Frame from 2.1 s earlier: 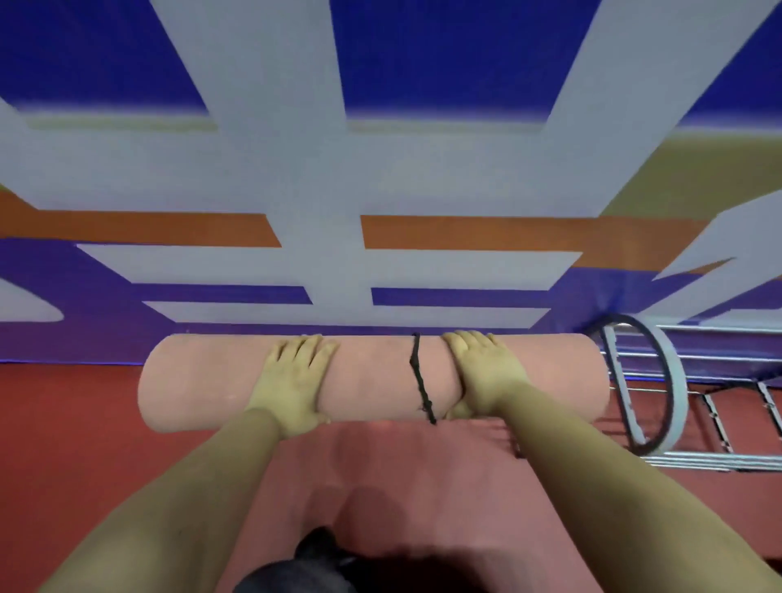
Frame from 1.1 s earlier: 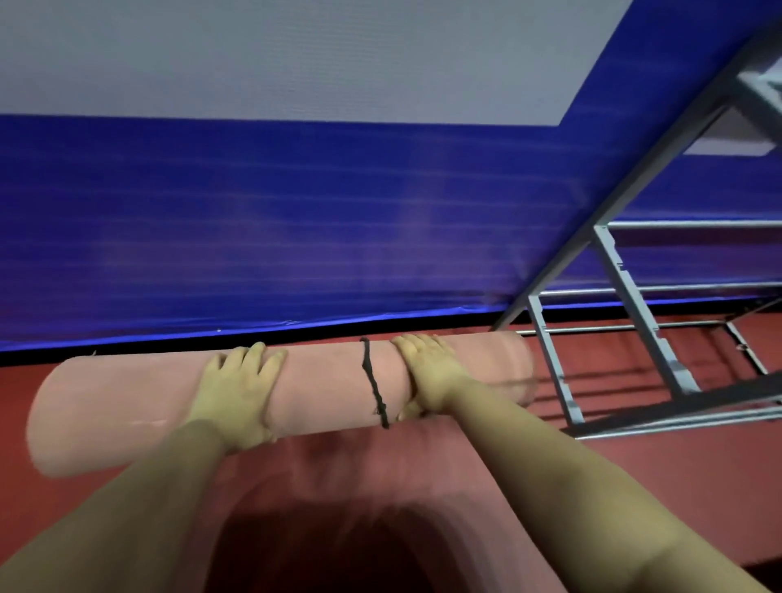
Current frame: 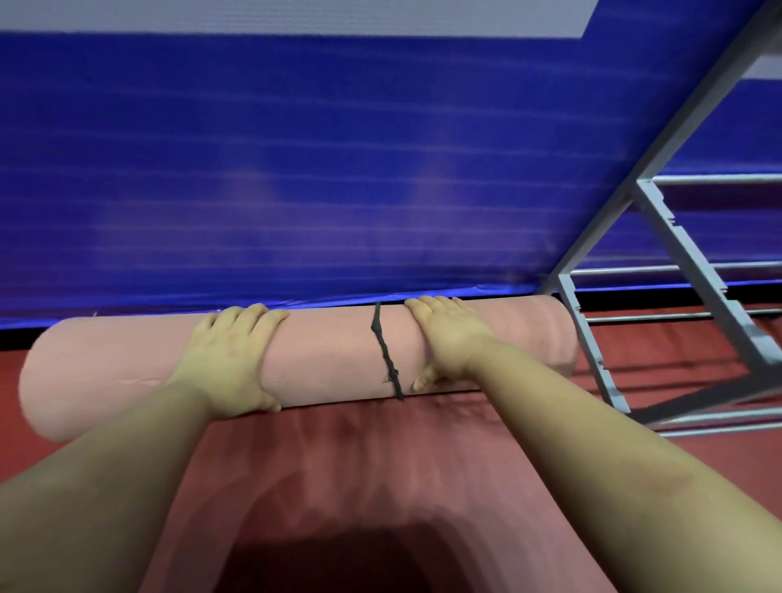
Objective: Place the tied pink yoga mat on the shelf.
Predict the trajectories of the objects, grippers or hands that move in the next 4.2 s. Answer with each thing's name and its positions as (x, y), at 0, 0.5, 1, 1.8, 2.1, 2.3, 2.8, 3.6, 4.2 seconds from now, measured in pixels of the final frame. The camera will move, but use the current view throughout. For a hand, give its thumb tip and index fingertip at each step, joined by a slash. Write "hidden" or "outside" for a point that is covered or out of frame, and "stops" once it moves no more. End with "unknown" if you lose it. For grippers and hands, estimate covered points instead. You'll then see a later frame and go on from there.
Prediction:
tied pink yoga mat: (312, 356) (324, 360) (392, 359) (497, 365) (504, 364) (515, 361) (510, 366) (575, 365) (582, 362)
left hand: (286, 408)/(286, 310) (302, 400)/(302, 306) (368, 398)/(368, 310) (474, 391)/(476, 323) (463, 399)/(459, 316) (392, 414)/(378, 306) (369, 403)/(372, 313) (461, 388)/(460, 305) (419, 331)/(407, 350)
right hand: (413, 386)/(406, 292) (425, 393)/(419, 298) (486, 395)/(480, 308) (490, 386)/(486, 316) (498, 379)/(487, 323) (495, 390)/(483, 329) (441, 415)/(433, 305) (508, 382)/(496, 312) (487, 397)/(485, 300)

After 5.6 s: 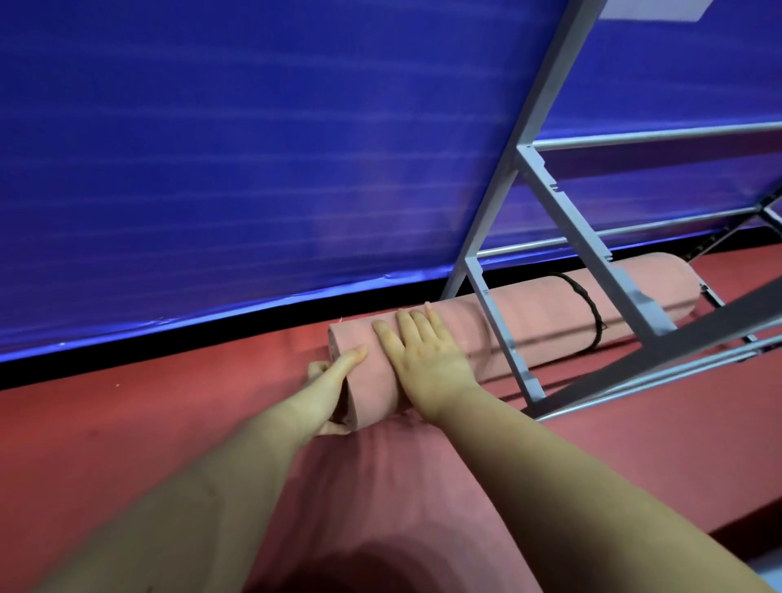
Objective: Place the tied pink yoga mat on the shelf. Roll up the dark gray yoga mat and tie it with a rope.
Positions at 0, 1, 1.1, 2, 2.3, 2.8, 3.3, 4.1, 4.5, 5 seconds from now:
tied pink yoga mat: (525, 325) (557, 354) stops

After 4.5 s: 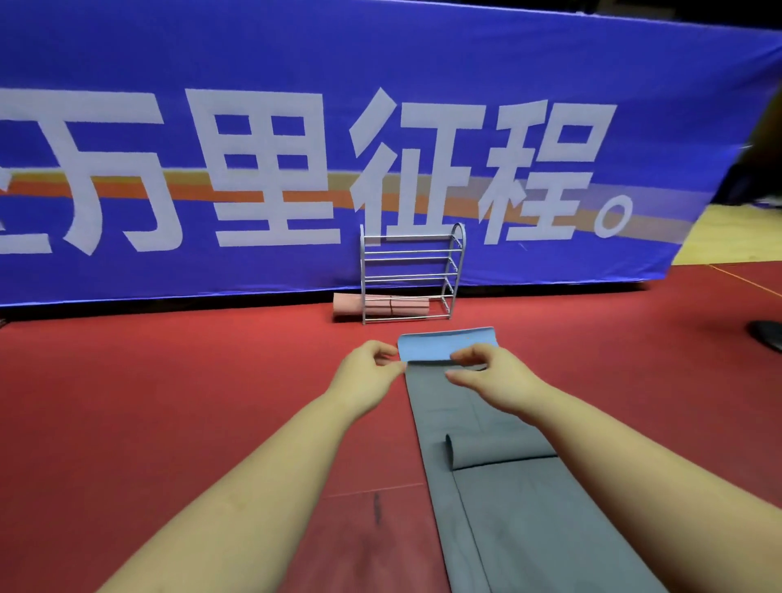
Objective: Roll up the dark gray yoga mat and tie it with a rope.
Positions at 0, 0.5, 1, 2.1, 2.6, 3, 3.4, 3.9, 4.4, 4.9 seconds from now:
left hand: (403, 360)/(396, 351) (454, 369)/(445, 356) (553, 409)/(535, 392) (508, 357)/(495, 343) (594, 312)/(575, 303) (618, 367)/(596, 350) (640, 419)/(614, 395) (701, 428)/(680, 408) (725, 455)/(705, 439) (692, 500)/(673, 481)
right hand: (446, 371)/(449, 356) (528, 382)/(527, 368) (599, 421)/(594, 408) (567, 380)/(557, 365) (633, 325)/(616, 313) (680, 373)/(659, 357) (738, 423)/(712, 401) (767, 426)/(741, 408) (777, 447)/(755, 429) (727, 498)/(711, 464)

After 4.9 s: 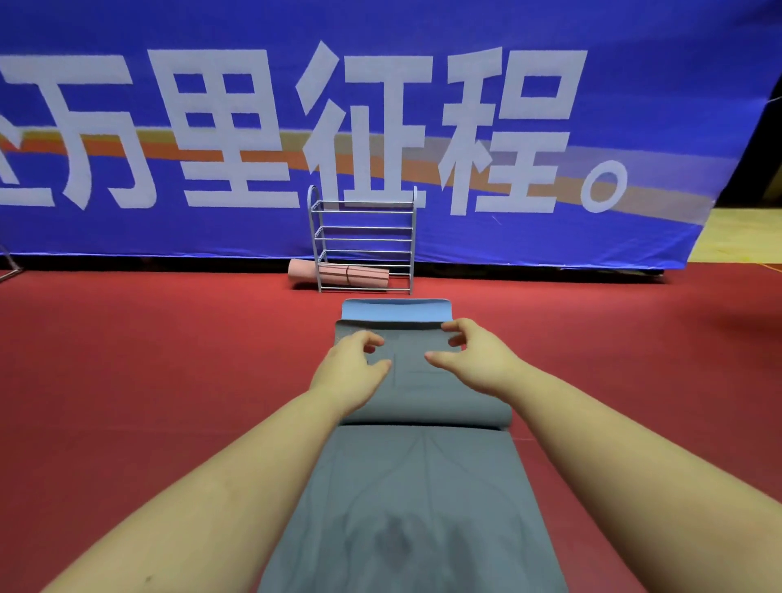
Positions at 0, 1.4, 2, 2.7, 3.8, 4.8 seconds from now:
dark gray yoga mat: (422, 507) (422, 507) (422, 507) outside (505, 585) outside
left hand: (386, 356)/(381, 338) outside outside outside outside outside
right hand: (424, 351)/(442, 323) outside outside outside outside unknown

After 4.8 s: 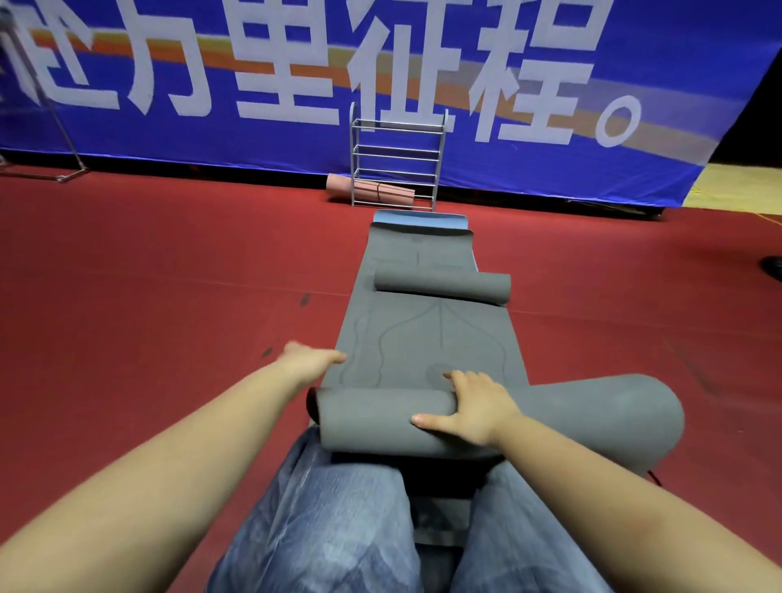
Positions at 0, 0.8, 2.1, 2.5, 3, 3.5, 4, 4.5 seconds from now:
dark gray yoga mat: (464, 391) (488, 404) (469, 451) (463, 441) (463, 443) (455, 448) (459, 454) (459, 455)
left hand: (348, 357)/(310, 360) (472, 410)/(436, 374) (377, 550)/(365, 496) (429, 515)/(415, 473) (427, 504)/(404, 493) (424, 490)/(389, 487) (425, 495)/(402, 479) (424, 491)/(400, 481)
right hand: (411, 420)/(444, 381) (476, 397)/(501, 391) (497, 535)/(531, 522) (487, 520)/(523, 527) (494, 514)/(533, 508) (487, 495)/(545, 512) (497, 495)/(549, 516) (503, 471)/(550, 497)

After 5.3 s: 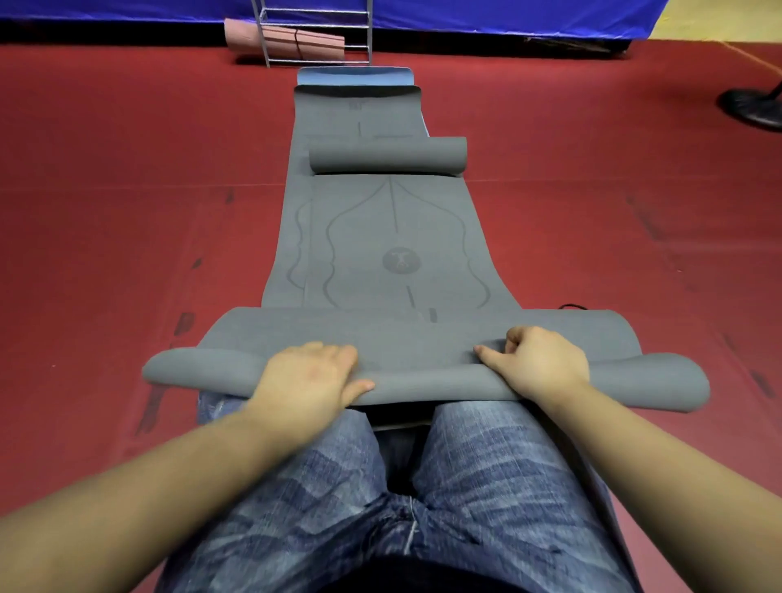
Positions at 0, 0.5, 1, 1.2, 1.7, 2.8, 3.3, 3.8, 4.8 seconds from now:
dark gray yoga mat: (418, 336) (423, 333) (415, 332) (414, 330) (424, 328) (418, 316) (425, 320) (417, 318) (423, 310)
left hand: (376, 375)/(341, 374) (386, 364)/(350, 368) (376, 366)/(345, 359) (379, 393)/(338, 375) (380, 358)/(358, 346) (392, 357)/(347, 344) (383, 368)/(357, 332) (346, 391)/(350, 340) (356, 349)/(367, 320)
right hand: (477, 338)/(511, 356) (483, 346)/(522, 364) (478, 332)/(508, 347) (479, 329)/(509, 346) (472, 365)/(522, 366) (444, 337)/(481, 334) (454, 369)/(503, 345) (451, 355)/(484, 328) (462, 368)/(485, 325)

